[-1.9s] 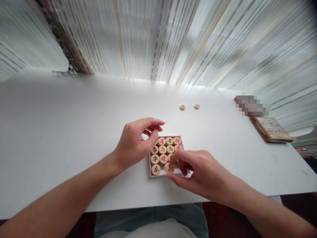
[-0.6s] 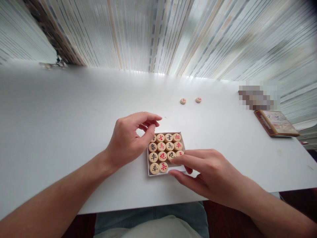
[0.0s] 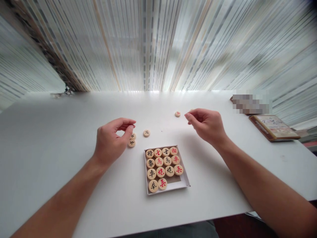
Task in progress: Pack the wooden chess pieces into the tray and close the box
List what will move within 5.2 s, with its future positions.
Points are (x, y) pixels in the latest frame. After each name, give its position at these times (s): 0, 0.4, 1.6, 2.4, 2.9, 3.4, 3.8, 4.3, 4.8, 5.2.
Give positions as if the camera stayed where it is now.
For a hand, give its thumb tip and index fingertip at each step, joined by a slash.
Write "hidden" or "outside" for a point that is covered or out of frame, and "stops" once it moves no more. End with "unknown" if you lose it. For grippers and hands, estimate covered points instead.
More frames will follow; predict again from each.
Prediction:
wooden chess piece with red soldier character: hidden hidden (158, 139) (165, 149) (167, 150) (168, 150) (169, 152) (169, 153) (172, 152) (170, 154)
left hand: (132, 124)/(134, 122) (141, 131)/(143, 130) (159, 141)/(160, 140) (168, 149)/(170, 145) (166, 151)/(172, 146) (166, 157)/(174, 144) (172, 160)/(174, 150) stops
right hand: (183, 117)/(183, 122) (182, 118)/(180, 111) (154, 145)/(158, 138) (162, 157)/(163, 149) (164, 152)/(168, 153) (165, 163)/(166, 150) (164, 156)/(172, 156) (166, 163)/(171, 154) (162, 162)/(171, 156) (165, 162)/(170, 156)

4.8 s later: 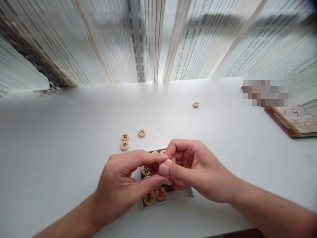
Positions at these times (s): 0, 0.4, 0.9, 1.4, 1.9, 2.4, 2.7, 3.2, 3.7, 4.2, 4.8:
wooden chess piece with red soldier character: (168, 163) (165, 167) (163, 160) (161, 154) (161, 155) (159, 152) (161, 155) (165, 162) (165, 164) (167, 167) (164, 163)
left hand: (167, 176)/(172, 161) (167, 176)/(170, 161) (162, 164)/(168, 155) (156, 159)/(160, 152) (160, 163)/(161, 148) (161, 158)/(161, 147) (159, 159)/(162, 148) (164, 169)/(169, 155) (165, 172)/(170, 157) (165, 174)/(172, 158) (165, 175)/(169, 157)
right hand: (153, 183)/(167, 168) (156, 184)/(165, 169) (155, 186)/(160, 165) (160, 163)/(154, 156) (159, 161)/(156, 147) (158, 170)/(155, 143) (158, 164)/(158, 160) (153, 178)/(167, 166) (156, 171)/(168, 169) (156, 182)/(170, 168) (157, 179)/(165, 168)

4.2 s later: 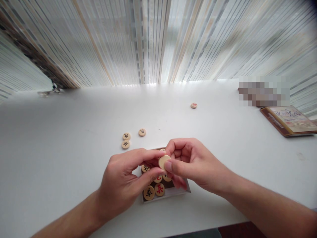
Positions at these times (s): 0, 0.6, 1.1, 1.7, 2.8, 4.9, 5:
wooden chess piece with red soldier character: (165, 163) (162, 159) (162, 157) (162, 154) (160, 154) (162, 197) hidden
left hand: (164, 169)/(170, 154) (164, 171)/(167, 153) (156, 161)/(166, 156) (160, 162)/(164, 149) (161, 158)/(158, 143) (117, 141)/(123, 143) (72, 153)/(77, 160)
right hand: (155, 175)/(168, 164) (155, 172)/(164, 164) (152, 176)/(157, 162) (154, 173)/(161, 160) (162, 160)/(157, 153) (163, 191)/(162, 201) unknown

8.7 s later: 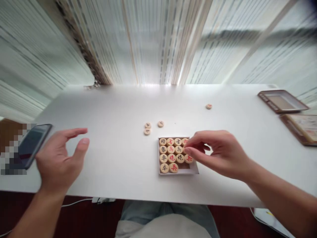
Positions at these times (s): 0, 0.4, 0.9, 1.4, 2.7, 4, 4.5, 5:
wooden chess piece with black soldier character: (148, 126) (148, 126) (148, 126) (148, 126) (160, 125) (173, 128) (174, 126) (176, 126)
left hand: (87, 137)/(85, 129) (157, 128)/(162, 129) (144, 122)/(148, 116) (136, 118)/(138, 118) (161, 129)/(162, 121) (174, 129)/(176, 125) (176, 126)/(177, 122) (180, 133)/(179, 119)
right hand: (185, 149)/(188, 154) (182, 167)/(180, 170) (182, 173)/(176, 170) (195, 140)/(192, 145) (190, 126)/(188, 133) (169, 130)/(174, 134) (171, 126)/(173, 129) (172, 136)/(175, 128)

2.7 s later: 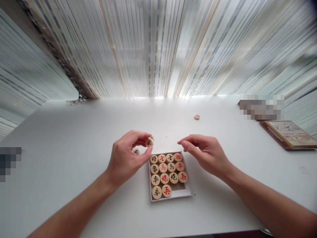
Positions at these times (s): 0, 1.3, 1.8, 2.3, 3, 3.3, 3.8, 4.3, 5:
wooden chess piece with black soldier character: (149, 142) (162, 147) (163, 145) (165, 145) (166, 149) stops
left hand: (150, 146)/(151, 137) (163, 148)/(165, 143) (165, 145)/(166, 139) (170, 152)/(168, 137) (167, 158)/(171, 142) (166, 158)/(171, 146) (168, 159)/(172, 145) (167, 159)/(171, 144) (169, 161)/(170, 145)
right hand: (181, 142)/(179, 148) (158, 149)/(164, 153) (159, 146)/(163, 148) (161, 157)/(164, 146) (161, 151)/(167, 152) (161, 163)/(170, 154) (162, 163)/(168, 155) (166, 170)/(169, 154) (163, 166)/(166, 154)

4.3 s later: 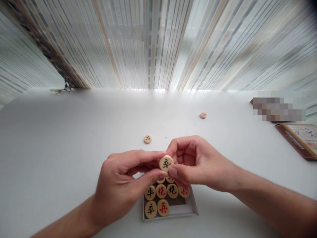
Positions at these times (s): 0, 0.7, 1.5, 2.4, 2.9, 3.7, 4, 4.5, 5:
wooden chess piece with black soldier character: (166, 163) (165, 165) (165, 158) (163, 155) (163, 153) (161, 153) (162, 156) stops
left hand: (165, 172)/(173, 156) (169, 176)/(171, 158) (162, 166)/(169, 151) (159, 162)/(164, 149) (162, 162)/(162, 150) (162, 160)/(163, 146) (162, 163)/(165, 148) (161, 161)/(169, 148) (158, 158)/(177, 152)
right hand: (164, 195)/(168, 168) (159, 192)/(164, 168) (162, 186)/(162, 166) (161, 170)/(158, 150) (163, 167)/(160, 149) (164, 174)/(161, 149) (162, 178)/(162, 151) (165, 170)/(160, 153) (164, 163)/(166, 159)

